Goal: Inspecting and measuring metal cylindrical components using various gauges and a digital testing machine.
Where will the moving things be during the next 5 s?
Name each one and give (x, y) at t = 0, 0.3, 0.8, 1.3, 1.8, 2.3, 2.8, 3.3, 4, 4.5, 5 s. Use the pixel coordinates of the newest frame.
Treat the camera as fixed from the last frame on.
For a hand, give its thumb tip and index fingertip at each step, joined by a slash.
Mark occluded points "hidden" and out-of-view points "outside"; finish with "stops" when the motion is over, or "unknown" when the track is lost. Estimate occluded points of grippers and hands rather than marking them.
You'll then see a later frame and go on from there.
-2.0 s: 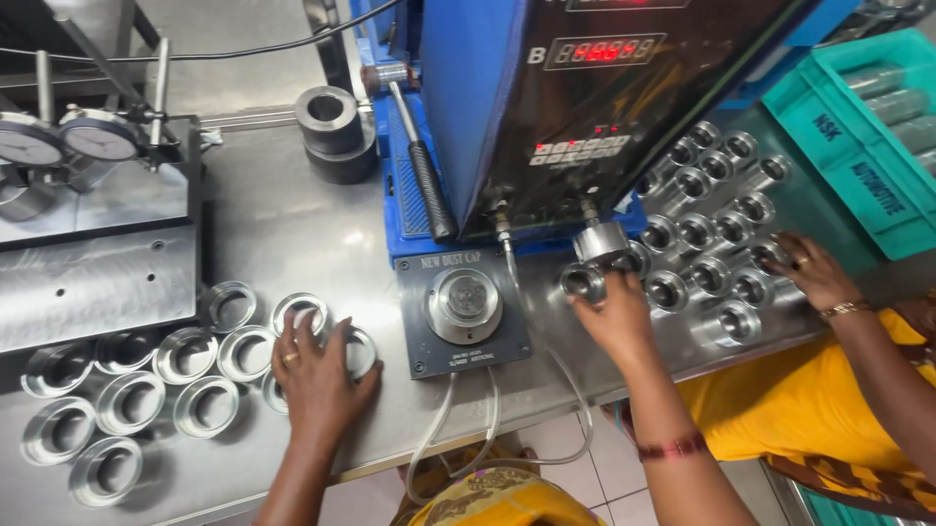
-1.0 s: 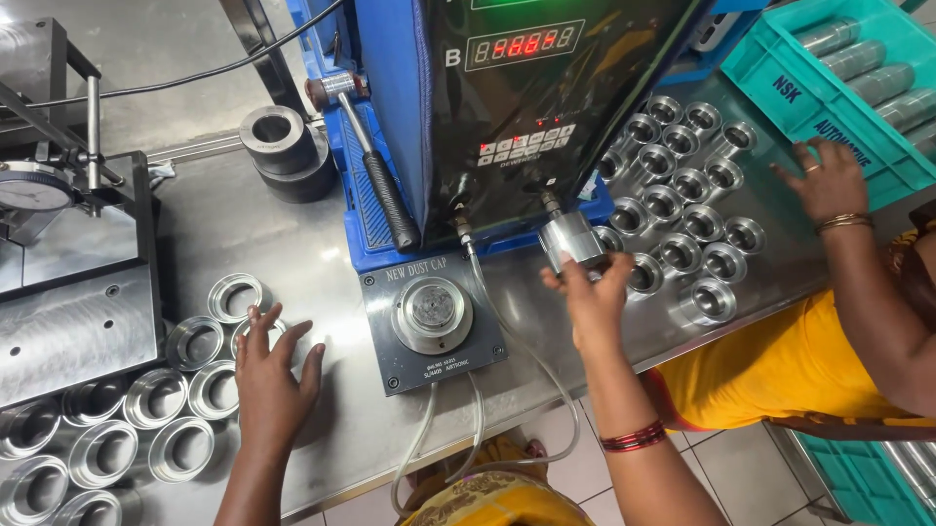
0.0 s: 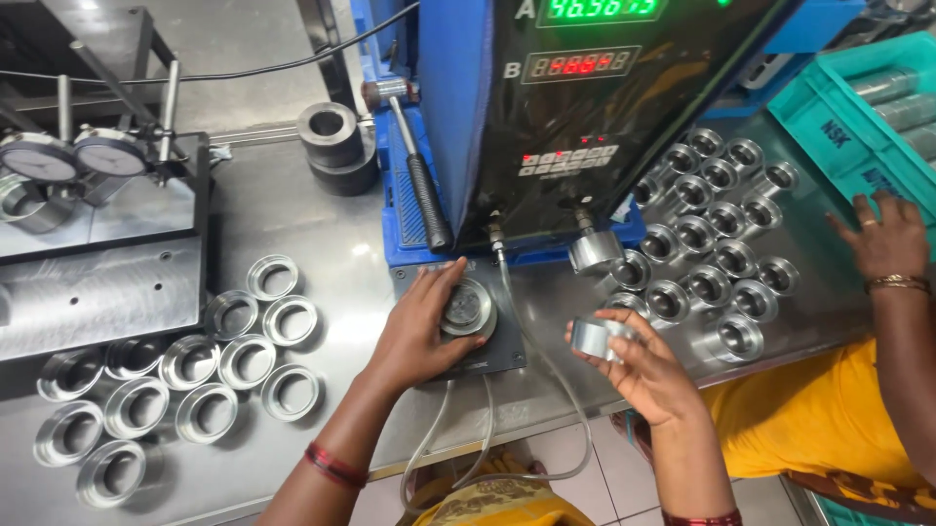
shiny metal cup: (291, 320) (291, 320) (291, 320) (291, 320) (291, 320) (291, 320) (291, 320) (291, 320) (291, 320) (274, 353) hidden
shiny metal cup: (464, 305) (427, 291) (353, 387) (330, 359) (330, 359) (330, 359) (330, 359) (330, 359) (330, 359) (313, 380) (221, 387)
shiny metal cup: (598, 338) (493, 317) (459, 315) (459, 315) (459, 315) (459, 315) (456, 308) (388, 335) (334, 429) (312, 446) (231, 444)
shiny metal cup: (626, 308) (626, 308) (626, 308) (617, 337) (613, 266) (599, 272) (595, 281) (471, 311) (441, 314) (466, 313) (466, 313)
shiny metal cup: (291, 392) (291, 392) (291, 392) (291, 392) (291, 392) (291, 392) (291, 392) (291, 392) (267, 422) (251, 442) (216, 437)
shiny metal cup: (247, 359) (247, 359) (247, 359) (247, 359) (247, 359) (247, 359) (247, 359) (247, 359) (247, 359) (225, 387) hidden
left hand: (483, 340)/(460, 257) (460, 331)/(424, 244) (381, 405)/(358, 349) (394, 340)/(376, 303) (358, 350)/(346, 314) (367, 342)/(367, 318) (475, 339)/(433, 264) (428, 366)/(369, 289) (341, 398)/(295, 349) (314, 428)/(295, 383) (227, 436)/(208, 387)
right hand: (611, 335)/(598, 309) (481, 351)/(494, 272) (549, 338)/(575, 293) (592, 352)/(626, 318) (585, 285)/(633, 273) (599, 279)/(614, 265) (604, 281)/(595, 285) (457, 351)/(464, 278) (430, 362)/(443, 282) (495, 348)/(490, 309) (655, 349)/(662, 323)

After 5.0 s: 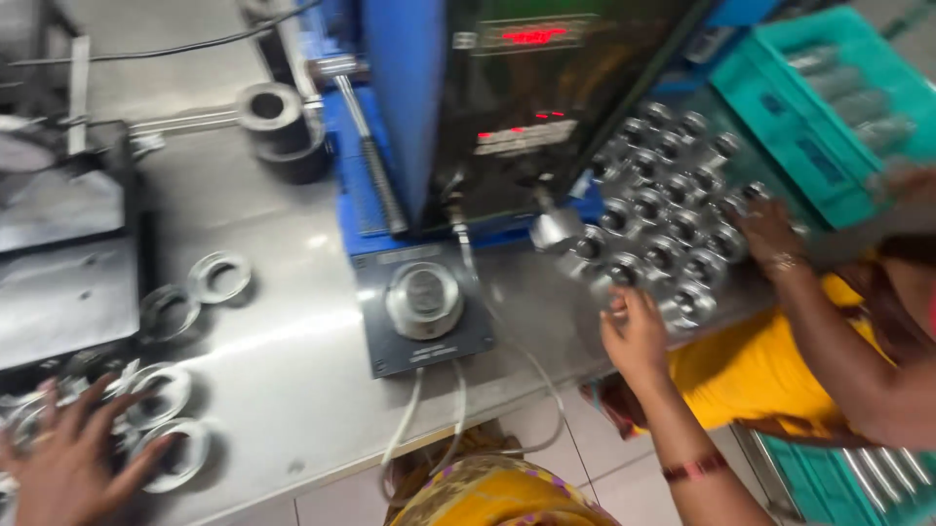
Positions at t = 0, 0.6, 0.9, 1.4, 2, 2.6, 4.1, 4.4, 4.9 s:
shiny metal cup: (156, 394) (139, 384) stops
shiny metal cup: (173, 453) (155, 440) stops
shiny metal cup: (424, 294) (424, 294) (424, 294) (424, 294) (423, 292) (345, 261) (260, 371) stops
shiny metal cup: (624, 273) (580, 280) (558, 244) (562, 239) (562, 246) (430, 289) (422, 298) stops
shiny metal cup: (692, 304) (692, 304) (692, 304) (692, 304) (692, 304) (692, 304) (536, 319) (571, 261) (572, 238)
shiny metal cup: (141, 453) (84, 453) stops
left hand: (170, 445)/(142, 396) (294, 384)/(287, 365) (332, 379)/(331, 363) (330, 372)/(331, 358) (425, 333)/(391, 274) (391, 292)/(333, 219) (323, 333)/(325, 309) (311, 341)/(315, 319) (302, 343)/(308, 322)
right hand: (605, 316)/(610, 290) (563, 293)/(585, 273) (533, 265)/(594, 244) (597, 245)/(568, 247) (573, 248)/(570, 252) (412, 333)/(420, 254) (524, 335)/(545, 285) (545, 286)/(593, 257) (558, 258)/(600, 244)

